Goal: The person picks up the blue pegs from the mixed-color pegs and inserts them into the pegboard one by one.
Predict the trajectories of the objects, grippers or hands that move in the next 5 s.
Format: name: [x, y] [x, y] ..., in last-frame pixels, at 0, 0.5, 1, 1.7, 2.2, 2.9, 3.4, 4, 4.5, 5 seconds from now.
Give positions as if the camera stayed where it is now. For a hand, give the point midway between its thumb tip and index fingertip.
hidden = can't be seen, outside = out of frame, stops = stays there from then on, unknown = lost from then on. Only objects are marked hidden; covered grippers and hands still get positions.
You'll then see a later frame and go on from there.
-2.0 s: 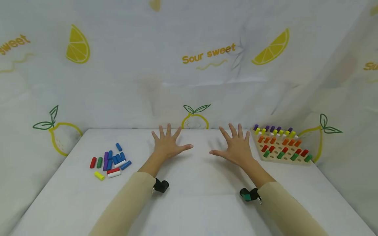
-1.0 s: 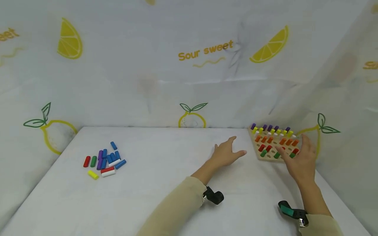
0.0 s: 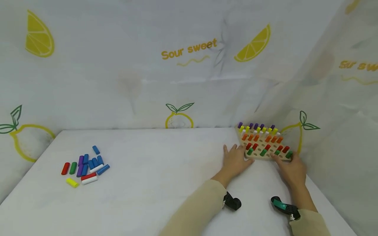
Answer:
wooden pegboard with colored pegs: [263, 143] [262, 143] [255, 145] [241, 147] [230, 148] [212, 147] [193, 146] [175, 145] [171, 144] [171, 144]
left hand: [255, 153] [251, 154] [243, 154] [230, 158] [220, 158] [201, 158] [182, 157] [161, 156] [156, 155] [115, 141]
right hand: [289, 154] [286, 160] [281, 160] [269, 160] [258, 160] [237, 158] [219, 156] [198, 155] [195, 154] [195, 154]

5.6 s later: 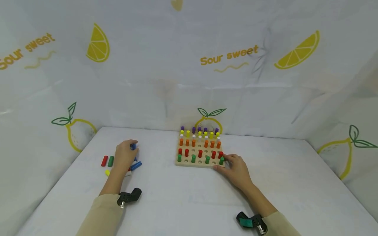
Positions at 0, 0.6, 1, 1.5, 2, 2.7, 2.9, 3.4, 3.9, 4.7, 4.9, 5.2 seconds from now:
blue peg: [133, 146] [139, 146] [144, 147] [145, 147] [146, 146] [155, 138] [160, 138] [178, 137] [179, 140] [180, 145] stops
left hand: [141, 145] [144, 146] [149, 147] [150, 147] [151, 147] [161, 140] [166, 140] [184, 138] [185, 141] [185, 146] [184, 147] [178, 148]

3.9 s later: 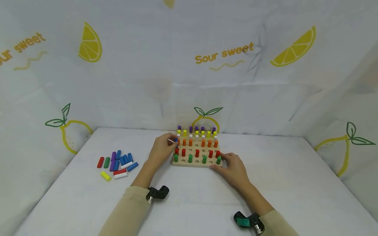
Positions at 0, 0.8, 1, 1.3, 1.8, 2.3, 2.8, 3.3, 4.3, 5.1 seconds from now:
blue peg: [132, 167] [132, 167] [132, 167] [132, 167] [132, 167] [132, 167] [134, 165] [134, 165] [156, 158] [169, 149]
left hand: [182, 141] [182, 146] [181, 147] [175, 148] [146, 154] [137, 162] [140, 167] [139, 166] [161, 159] [174, 151]

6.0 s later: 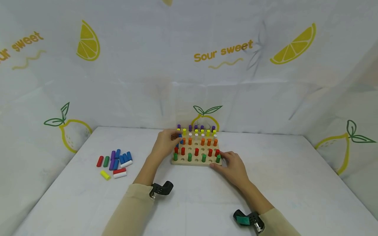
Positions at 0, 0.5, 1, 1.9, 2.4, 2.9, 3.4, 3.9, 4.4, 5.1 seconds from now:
blue peg: [129, 155] [129, 155] [129, 155] [129, 155] [129, 155] [129, 155] [138, 152] [147, 152] [152, 147] [162, 143]
left hand: [186, 136] [189, 143] [189, 145] [180, 143] [151, 140] [136, 149] [137, 152] [149, 147] [157, 148] [169, 144]

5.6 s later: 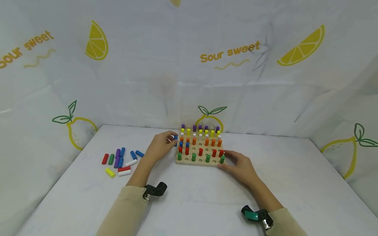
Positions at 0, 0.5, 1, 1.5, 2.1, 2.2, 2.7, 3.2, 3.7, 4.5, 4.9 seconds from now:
blue peg: [175, 140] [185, 137] [194, 137] [193, 140] [194, 144] stops
left hand: [182, 139] [191, 137] [199, 136] [199, 139] [200, 145] [200, 146] [200, 146] [186, 140] [157, 141] [146, 154] [148, 155]

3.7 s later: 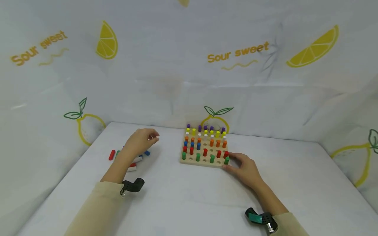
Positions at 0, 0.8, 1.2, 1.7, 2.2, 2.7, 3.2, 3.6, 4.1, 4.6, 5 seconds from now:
blue peg: [146, 153] [147, 152] [149, 151] [151, 148] [167, 140] [190, 139] [202, 139] [205, 141] [205, 143] stops
left hand: [162, 139] [151, 152] [153, 153] [155, 149] [174, 142] [196, 140] [208, 139] [211, 140] [212, 144] [212, 146] [211, 147]

